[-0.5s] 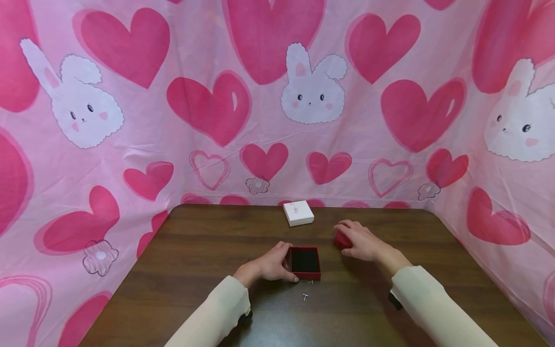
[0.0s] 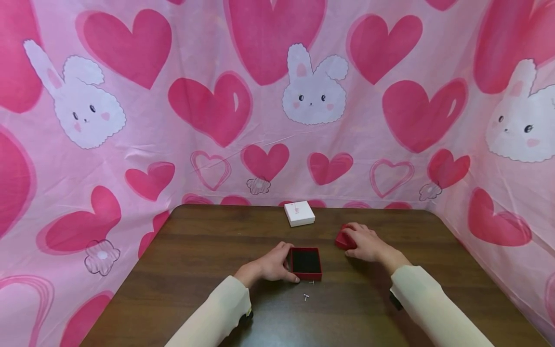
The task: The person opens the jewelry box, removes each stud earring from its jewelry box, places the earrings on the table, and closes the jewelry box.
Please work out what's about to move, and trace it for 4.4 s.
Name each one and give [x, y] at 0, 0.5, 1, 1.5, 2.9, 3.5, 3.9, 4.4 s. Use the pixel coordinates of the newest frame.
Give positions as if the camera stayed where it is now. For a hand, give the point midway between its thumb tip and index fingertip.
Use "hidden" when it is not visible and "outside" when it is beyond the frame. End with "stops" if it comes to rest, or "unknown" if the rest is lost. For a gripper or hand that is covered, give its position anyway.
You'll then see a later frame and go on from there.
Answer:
red lid with gold lettering: [347, 238] [348, 238] [348, 239] [343, 242] [329, 253] [321, 256] [313, 256] [306, 257]
right hand: [344, 244] [348, 242] [348, 242] [341, 245] [327, 256] [319, 262] [310, 262] [304, 262]

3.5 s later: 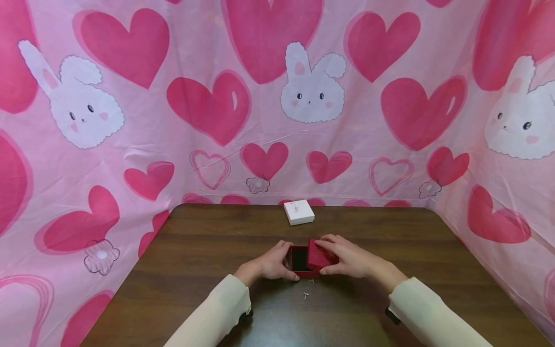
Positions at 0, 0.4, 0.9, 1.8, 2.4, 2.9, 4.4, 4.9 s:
red jewelry box base with black lining: [301, 262] [301, 262] [301, 262] [301, 262] [301, 262] [301, 262] [308, 270] [313, 261]
red lid with gold lettering: [320, 254] [312, 254] [305, 255] [303, 258] [302, 259] [303, 260] [308, 252] [313, 244]
left hand: [297, 266] [297, 265] [297, 265] [297, 266] [296, 265] [298, 266] [299, 256] [301, 248]
right hand: [319, 260] [309, 260] [303, 261] [300, 264] [299, 266] [300, 266] [310, 258] [315, 249]

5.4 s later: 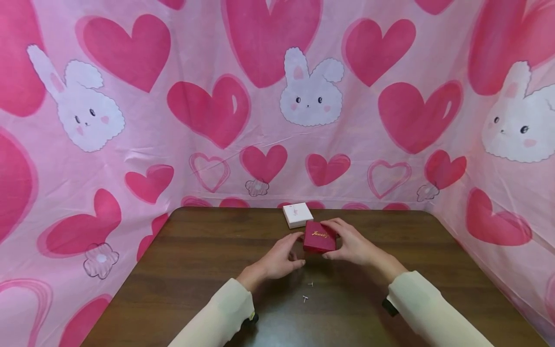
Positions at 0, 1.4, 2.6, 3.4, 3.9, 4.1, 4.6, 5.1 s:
red jewelry box base with black lining: [317, 250] [345, 237] [349, 239] stops
red lid with gold lettering: [319, 236] [348, 228] stops
white jewelry box base with black lining: [297, 225] [301, 222] [300, 225] [296, 233] [298, 239] [299, 242] [300, 252] [303, 261]
white lid with pink print: [297, 213] [298, 213] [298, 214] [296, 220] [298, 225] [298, 227] [300, 237] [303, 246]
left hand: [306, 250] [293, 216] [291, 220] [289, 225] [291, 230] [292, 233] [293, 243] [295, 254]
right hand: [322, 242] [351, 232] [309, 238] [307, 235] [309, 234] [309, 234] [306, 242] [308, 251]

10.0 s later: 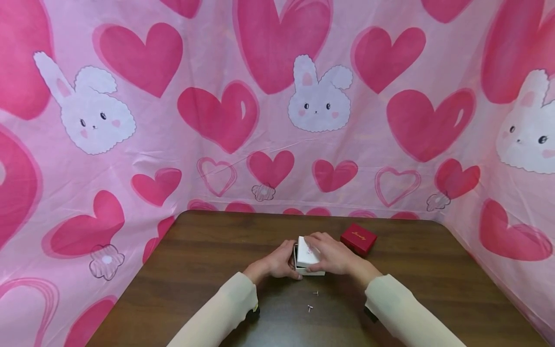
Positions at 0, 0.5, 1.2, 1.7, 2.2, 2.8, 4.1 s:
white lid with pink print: [309, 251] [310, 252] [313, 251] [316, 251] [326, 252] [332, 253] [342, 256]
right hand: [305, 257] [305, 259] [310, 258] [315, 258] [324, 257] [331, 257] [341, 262]

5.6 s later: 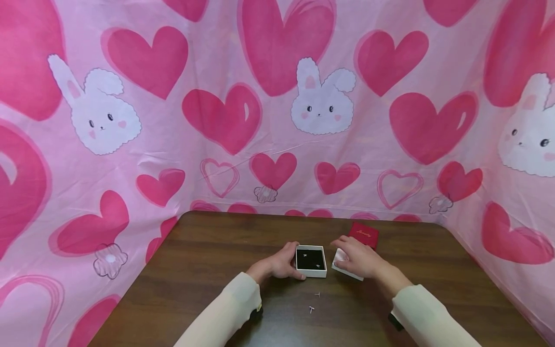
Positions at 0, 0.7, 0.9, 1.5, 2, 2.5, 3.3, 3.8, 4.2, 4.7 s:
right hand: [334, 258] [324, 264] [322, 264] [318, 267] [318, 269] [319, 269] [319, 268] [320, 268] stops

